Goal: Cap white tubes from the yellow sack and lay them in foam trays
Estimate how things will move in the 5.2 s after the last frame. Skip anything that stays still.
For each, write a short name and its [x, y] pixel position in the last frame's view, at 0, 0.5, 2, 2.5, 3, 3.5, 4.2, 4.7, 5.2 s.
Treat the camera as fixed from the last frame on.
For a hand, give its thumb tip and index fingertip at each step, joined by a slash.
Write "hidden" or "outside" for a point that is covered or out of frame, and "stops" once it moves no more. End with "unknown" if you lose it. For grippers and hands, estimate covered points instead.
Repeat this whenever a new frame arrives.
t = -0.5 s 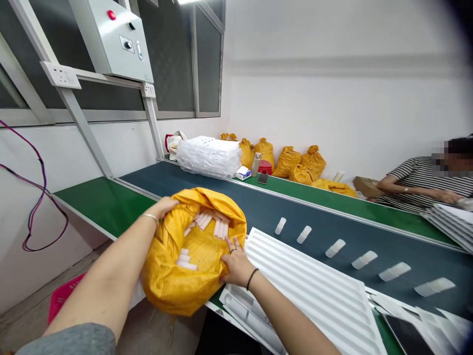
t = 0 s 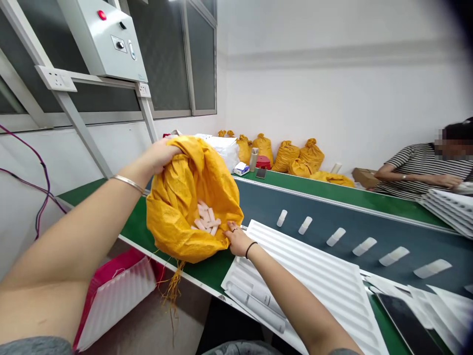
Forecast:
yellow woven sack: [191, 200] [193, 240] [195, 213] [195, 229] [199, 241] [191, 235] stops
white tube: hidden hidden hidden hidden [226, 260] [227, 255] [246, 254] [256, 254] [258, 253]
white tube cap: [261, 293] [261, 293] [261, 293] [261, 293] [261, 293] [263, 298] [278, 264] [278, 255] [276, 254]
right hand: [231, 244]/[223, 234] [211, 219]/[219, 200] [221, 235]/[218, 235] [223, 231]/[223, 230] [247, 235]/[244, 232] [268, 304]/[263, 298] [283, 270]/[277, 259] [288, 261]/[280, 249] [282, 254]/[275, 252]

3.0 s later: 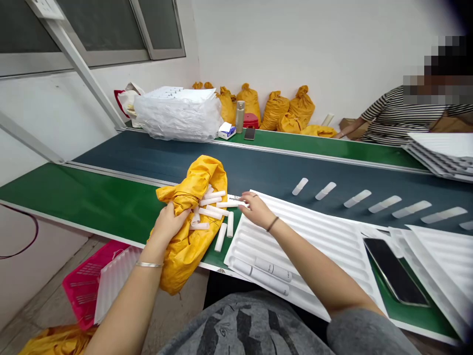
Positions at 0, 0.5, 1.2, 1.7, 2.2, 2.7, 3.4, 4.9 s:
yellow woven sack: [188, 222] [178, 219] stops
white tube: [221, 237] [222, 231] [248, 238] [260, 234] [262, 230] [262, 234] [297, 184] [335, 195]
white tube: hidden hidden hidden hidden hidden hidden [224, 210] [266, 335]
white tube cap: [262, 264] [263, 265] [284, 240] [285, 231] [281, 229] [279, 235] [303, 187] [324, 202]
white tube cap: [281, 273] [281, 273] [281, 273] [281, 273] [281, 273] [281, 273] [281, 273] [281, 298]
left hand: [188, 208]/[177, 203] [214, 245]/[228, 241] [251, 243]/[247, 230] [256, 241]/[255, 226] [251, 238]/[260, 224] [250, 243]/[265, 233] [218, 217]/[221, 212] [253, 321]/[259, 293]
right hand: [242, 208]/[238, 205] [268, 268]/[263, 263] [287, 244]/[278, 232] [293, 236]/[284, 224] [286, 228]/[275, 225] [282, 229]/[274, 235] [289, 192]/[288, 189] [300, 331]/[284, 315]

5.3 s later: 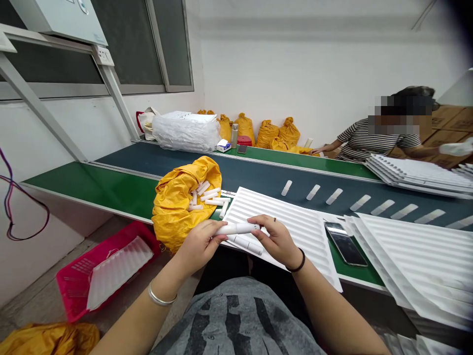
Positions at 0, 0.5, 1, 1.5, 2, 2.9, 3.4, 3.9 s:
white tube: [229, 229] [246, 213] [249, 203] [255, 202] [280, 181] [289, 167] stops
white tube: hidden hidden hidden hidden [210, 211] [238, 217] stops
white tube cap: [248, 227] [258, 215] [259, 205] [263, 206] [276, 187] [286, 173] stops
white tube cap: [256, 248] [256, 248] [256, 248] [256, 248] [256, 248] [268, 205] [264, 205] [261, 206]
left hand: [224, 236]/[228, 225] [237, 225]/[240, 213] [245, 215]/[247, 205] [248, 216]/[247, 203] [216, 201]/[218, 200] [247, 200]/[239, 198] [250, 205]/[251, 199] [249, 204]/[253, 191]
right hand: [253, 231]/[248, 221] [261, 215]/[256, 213] [261, 209]/[255, 201] [261, 210]/[259, 207] [276, 192]/[280, 190] [270, 200]/[266, 199] [271, 199]/[264, 193] [268, 199]/[263, 191]

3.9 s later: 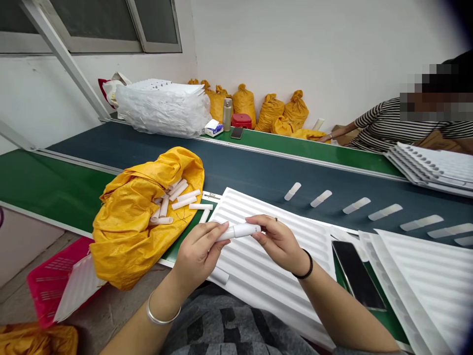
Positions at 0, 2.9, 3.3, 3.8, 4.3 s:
white tube: [224, 233] [347, 206] stops
white tube: hidden [276, 258] [205, 267] [203, 267] [218, 283]
white tube cap: [247, 230] [336, 213] stops
white tube cap: [220, 275] [220, 275] [222, 275] [238, 252] [252, 259]
left hand: [224, 240]/[230, 224] [229, 240]/[225, 225] [187, 253]/[183, 235] [200, 254]/[199, 240] [216, 265]/[223, 249]
right hand: [254, 234]/[247, 220] outside [217, 285]/[217, 278] [236, 263]/[235, 253] [258, 263]/[249, 246]

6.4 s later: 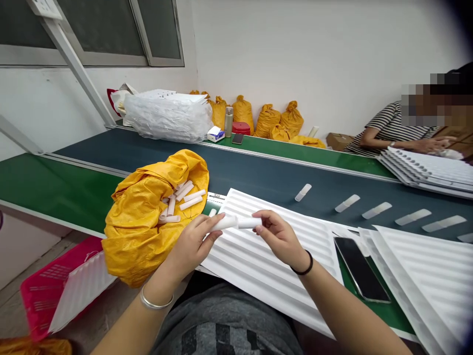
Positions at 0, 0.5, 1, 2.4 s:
white tube: [224, 223] [229, 237] [236, 234] [281, 182]
white tube cap: [250, 223] [252, 234] [257, 233] [276, 190]
left hand: [219, 233]/[225, 216] [228, 245]/[233, 231] [231, 243]/[240, 227] [209, 218]/[204, 206]
right hand: [258, 226]/[253, 217] [261, 239]/[252, 226] [264, 234]/[256, 227] [275, 188]/[278, 188]

